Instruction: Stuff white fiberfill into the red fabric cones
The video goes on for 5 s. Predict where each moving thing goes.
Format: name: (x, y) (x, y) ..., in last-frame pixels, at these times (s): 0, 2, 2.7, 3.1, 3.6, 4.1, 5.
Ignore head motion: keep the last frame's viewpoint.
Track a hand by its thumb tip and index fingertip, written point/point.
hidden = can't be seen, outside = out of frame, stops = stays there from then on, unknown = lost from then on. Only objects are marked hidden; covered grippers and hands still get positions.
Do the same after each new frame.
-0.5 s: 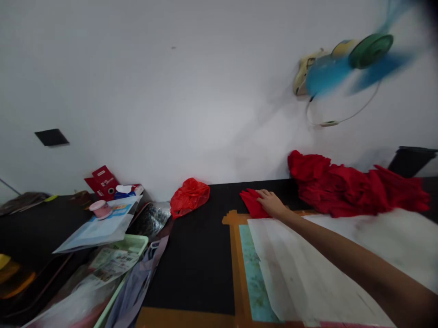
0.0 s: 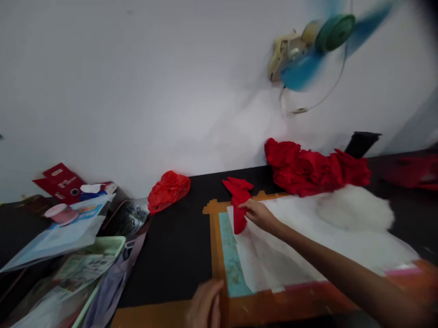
red fabric cone: (240, 214) (241, 226) (239, 226) (239, 226) (239, 226) (239, 226) (246, 229)
large white fiberfill clump: (355, 210) hidden (314, 196) (317, 195) (326, 202) stops
small white fiberfill tuft: hidden hidden hidden (289, 210) (276, 227) (270, 234) (279, 246)
left hand: (223, 285)/(226, 267) (263, 242)/(268, 233) (314, 214)/(317, 210) (292, 213)/(294, 214) (278, 220)/(276, 218) (268, 230)/(265, 234) (247, 245)/(250, 240)

